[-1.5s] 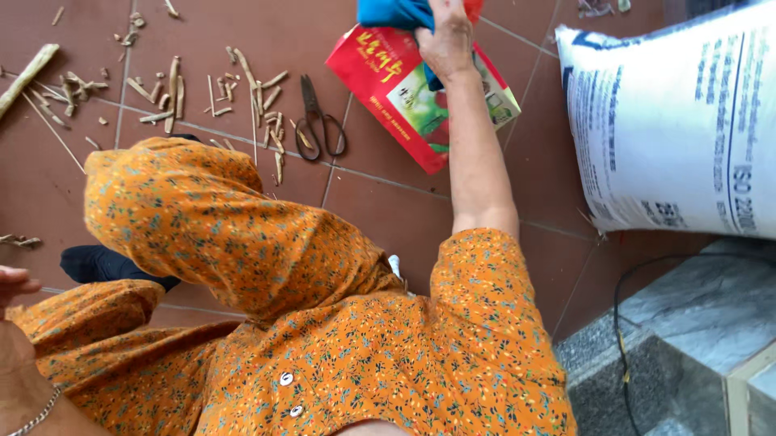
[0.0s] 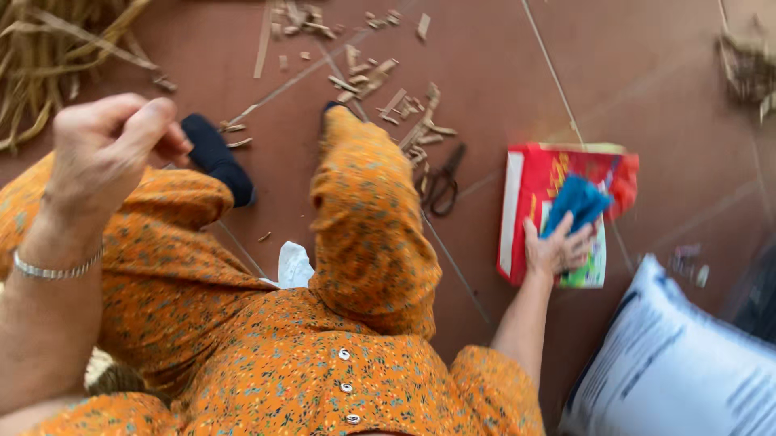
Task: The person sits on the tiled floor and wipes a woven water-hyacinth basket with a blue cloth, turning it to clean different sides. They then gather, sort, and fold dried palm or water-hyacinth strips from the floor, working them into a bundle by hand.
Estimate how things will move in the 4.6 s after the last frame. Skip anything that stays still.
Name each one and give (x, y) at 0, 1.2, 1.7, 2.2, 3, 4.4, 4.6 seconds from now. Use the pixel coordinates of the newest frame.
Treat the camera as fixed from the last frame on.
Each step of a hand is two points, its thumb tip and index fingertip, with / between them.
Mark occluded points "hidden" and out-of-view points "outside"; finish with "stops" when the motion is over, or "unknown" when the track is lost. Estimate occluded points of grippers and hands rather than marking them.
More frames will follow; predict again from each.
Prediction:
red printed carton: (555, 218) (586, 151) stops
blue cloth: (575, 203) hidden hidden (577, 183) stops
large sheaf of dried water-hyacinth stalks: (55, 55) hidden outside (230, 64) (226, 69) stops
right hand: (525, 220)/(572, 209) (368, 116)/(357, 98) (339, 101)/(337, 95) (329, 77)/(324, 102) (340, 121)/(344, 132) outside outside

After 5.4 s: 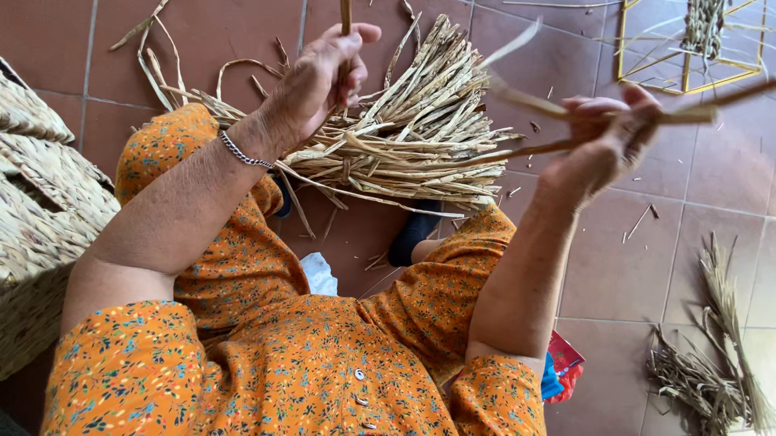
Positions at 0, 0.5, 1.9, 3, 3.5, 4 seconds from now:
smaller bundle of dried water-hyacinth stalks: (576, 139) (432, 138) (399, 152) (532, 217) (571, 310) (523, 232)
left hand: (352, 38)/(376, 44) (401, 89)/(404, 115) outside (374, 100)/(374, 98) (397, 159)/(396, 142) (407, 132)/(407, 127)
right hand: (656, 107)/(635, 87) (426, 87)/(421, 71) (410, 118)/(380, 100) (646, 162)/(629, 175) (719, 273)/(674, 300) (578, 185)/(560, 168)

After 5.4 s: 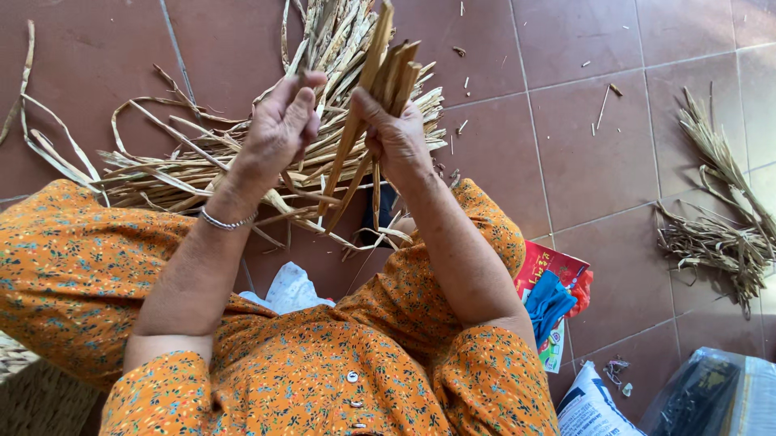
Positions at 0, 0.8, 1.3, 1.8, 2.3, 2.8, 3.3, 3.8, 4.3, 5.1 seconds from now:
smaller bundle of dried water-hyacinth stalks: (370, 133) (384, 127) (478, 109) (379, 122) (361, 150) (352, 136) (434, 162) (457, 180) (450, 163) (420, 157)
left hand: (303, 95)/(324, 89) (331, 134)/(352, 164) (225, 172)/(218, 167) (394, 159)/(378, 69) (370, 186)/(373, 167) (367, 164)/(362, 159) (348, 219)/(343, 206) (316, 221)/(330, 199) (314, 133)/(302, 104) (339, 118)/(345, 116)
right hand: (362, 94)/(364, 105) (390, 81)/(389, 81) (579, 44)/(567, 47) (398, 84)/(381, 78) (480, 73)/(483, 8) (433, 86)/(433, 31) (594, 54)/(560, 86) (496, 79)/(461, 102) (481, 74)/(448, 102) (429, 89)/(418, 96)

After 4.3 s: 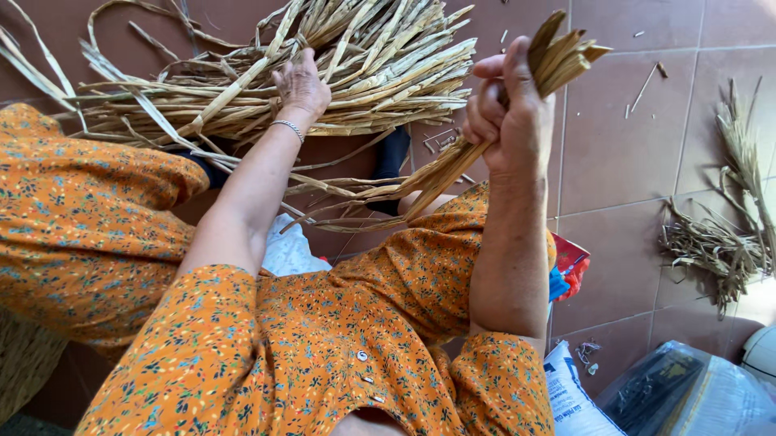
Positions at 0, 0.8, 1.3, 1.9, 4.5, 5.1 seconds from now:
smaller bundle of dried water-hyacinth stalks: (473, 143) (437, 125) (450, 99) (541, 157) hidden hidden
left hand: (324, 79)/(313, 42) (355, 69)/(363, 67) (372, 141)/(379, 136) (284, 66)/(267, 28) unknown
right hand: (527, 47)/(483, 73) (460, 50)/(446, 55) (517, 33)/(512, 12) (661, 86)/(648, 79) unknown

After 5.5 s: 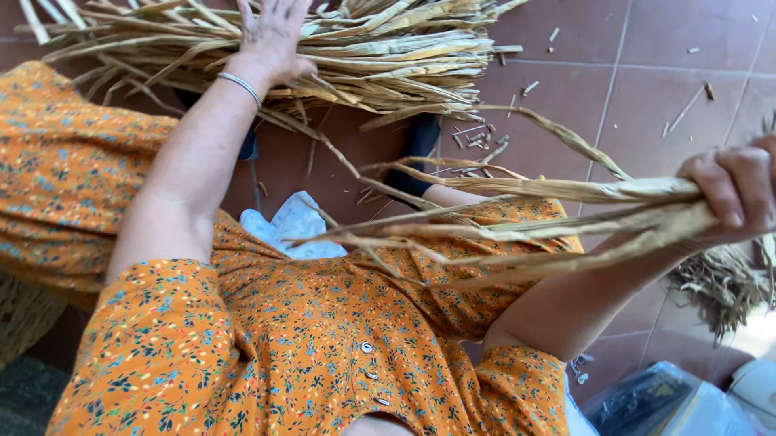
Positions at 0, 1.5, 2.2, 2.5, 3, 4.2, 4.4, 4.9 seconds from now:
smaller bundle of dried water-hyacinth stalks: (624, 216) (578, 161) (359, 111) (340, 85) (347, 94) (364, 1) outside outside
left hand: (319, 81)/outside (251, 101)/(251, 75) (326, 24)/(318, 4) (314, 43)/(330, 0) (221, 137)/(228, 86) (361, 21)/outside outside outside
right hand: outside (709, 107)/(690, 94) (440, 71)/(406, 57) (423, 83)/(398, 55) (430, 108)/(413, 85) outside outside outside

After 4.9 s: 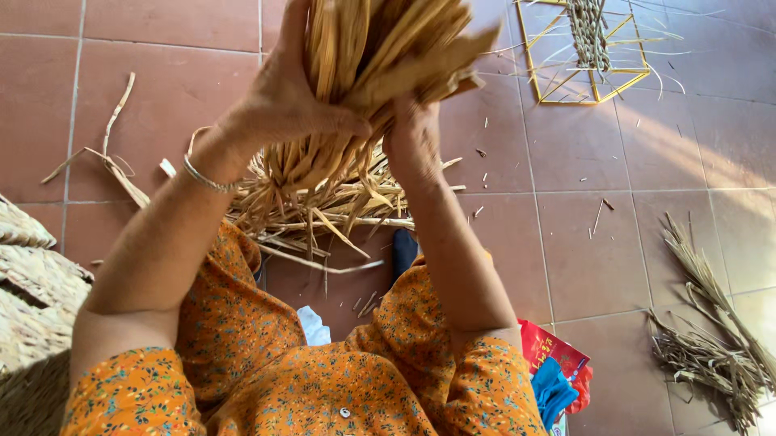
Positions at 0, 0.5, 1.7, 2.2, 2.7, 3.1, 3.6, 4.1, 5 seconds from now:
smaller bundle of dried water-hyacinth stalks: (346, 97) (359, 111) (365, 120) (377, 121) (361, 123) (349, 120) (360, 132) (357, 127) (369, 138)
left hand: (367, 120)/outside (364, 95)/(362, 65) (388, 134)/(386, 99) (396, 150)/(395, 81) (385, 132)/(385, 93) (377, 124)/(378, 105) (363, 136)/(383, 114) (366, 110)/(374, 93) (378, 136)/(385, 117)
right hand: (402, 78)/(395, 50) (418, 94)/(411, 75) (496, 62)/(526, 9) (405, 45)/outside unknown

